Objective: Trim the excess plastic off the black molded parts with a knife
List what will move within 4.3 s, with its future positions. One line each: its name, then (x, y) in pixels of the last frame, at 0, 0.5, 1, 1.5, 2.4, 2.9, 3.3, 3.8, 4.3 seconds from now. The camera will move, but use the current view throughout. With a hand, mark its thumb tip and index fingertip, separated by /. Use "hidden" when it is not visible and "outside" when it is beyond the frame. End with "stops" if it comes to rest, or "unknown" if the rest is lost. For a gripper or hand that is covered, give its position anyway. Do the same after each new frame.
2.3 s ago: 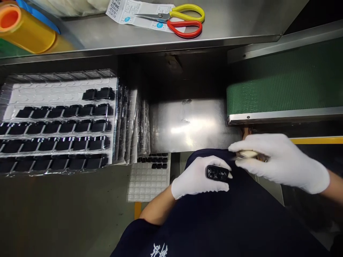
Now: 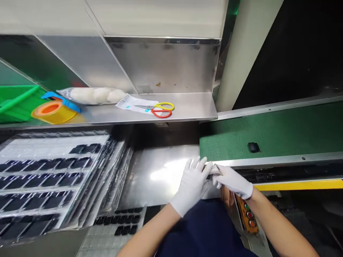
metal trimming knife: (215, 173) (208, 189) (204, 209) (199, 207) (196, 205) (191, 199) (183, 208) (174, 227) hidden
black molded part: (208, 168) (189, 195) (179, 232) (180, 232) (175, 227) (173, 230) (169, 231) (172, 233) (228, 149)
left hand: (204, 181)/(211, 166) (189, 205)/(192, 191) outside/(179, 246) outside/(177, 249) (171, 251)/(176, 238) (165, 255)/(174, 240) outside/(171, 241) (170, 253)/(175, 226) (172, 208)/(174, 191)
right hand: (215, 180)/(207, 177) (204, 193)/(200, 188) (186, 231)/(199, 225) (183, 226)/(197, 225) (180, 219)/(193, 218) (175, 211)/(189, 206) (167, 216)/(185, 219) (165, 226)/(164, 233) (228, 155)/(231, 158)

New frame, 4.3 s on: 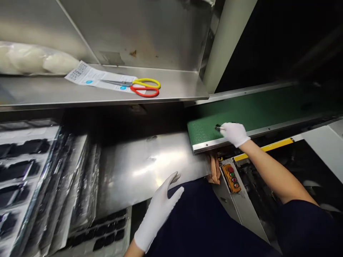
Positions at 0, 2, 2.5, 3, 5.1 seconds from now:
black molded part: (219, 128) (229, 127) stops

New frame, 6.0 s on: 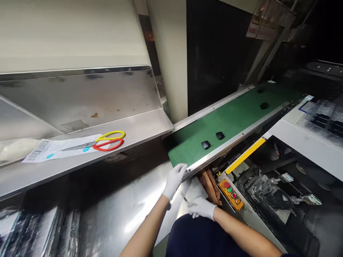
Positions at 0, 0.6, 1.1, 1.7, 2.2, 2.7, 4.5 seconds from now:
black molded part: (220, 135) (220, 135) (220, 135) (224, 170) (217, 188) (214, 189) (290, 173)
black molded part: (206, 145) (235, 170) (262, 200) (253, 203) (241, 205) (319, 198) hidden
left hand: (186, 165)/(187, 169) (236, 169)/(229, 174) (229, 140)/(222, 135) (232, 177)/(229, 167) (223, 193)/(219, 184) (226, 191)/(219, 186) (223, 195)/(219, 193)
right hand: (185, 204)/(188, 209) (245, 180)/(237, 174) (270, 203)/(257, 191) (258, 196)/(239, 195) (239, 199)/(227, 200) (317, 199)/(312, 193) (284, 177)/(282, 172)

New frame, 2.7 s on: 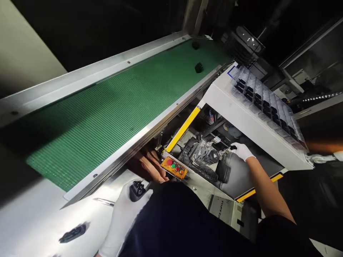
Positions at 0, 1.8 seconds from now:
black molded part: (137, 190) (220, 135)
left hand: (152, 187)/(143, 184) (152, 190)/(151, 185)
right hand: (232, 150)/(231, 146) (215, 141)/(214, 136)

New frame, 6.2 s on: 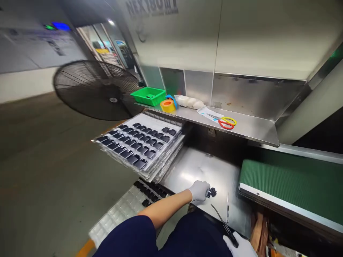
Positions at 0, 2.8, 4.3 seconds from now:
black molded part: (208, 193) (190, 182) (190, 182)
black molded part: (213, 191) (219, 197) (216, 210)
black-handled long pliers: hidden (241, 246) (234, 242)
left hand: (205, 201)/(208, 196) (226, 204)/(223, 199) (220, 214)/(217, 213)

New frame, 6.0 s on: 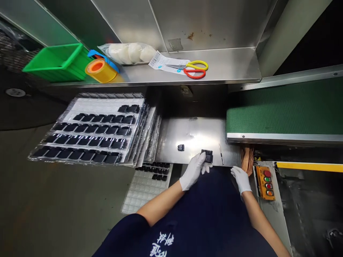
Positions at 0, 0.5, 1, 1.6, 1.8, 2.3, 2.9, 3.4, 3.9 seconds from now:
black molded part: (207, 156) (232, 173) (229, 177) (219, 177) (223, 178) (226, 189) (236, 190) (229, 180) (225, 174)
left hand: (204, 151)/(208, 161) (225, 166)/(226, 182) (233, 189)/(232, 190) (225, 188)/(220, 193) (229, 187)/(221, 197) (225, 187)/(223, 190) (226, 178)/(227, 180) (229, 173)/(220, 180) (224, 167)/(214, 178)
right hand: (231, 164)/(229, 166) (239, 173)/(225, 173) (237, 177)/(235, 192) (219, 194)/(226, 201) (225, 187)/(229, 196) (221, 199)/(223, 182) (231, 192)/(233, 179) (237, 180)/(234, 169) (235, 172)/(228, 165)

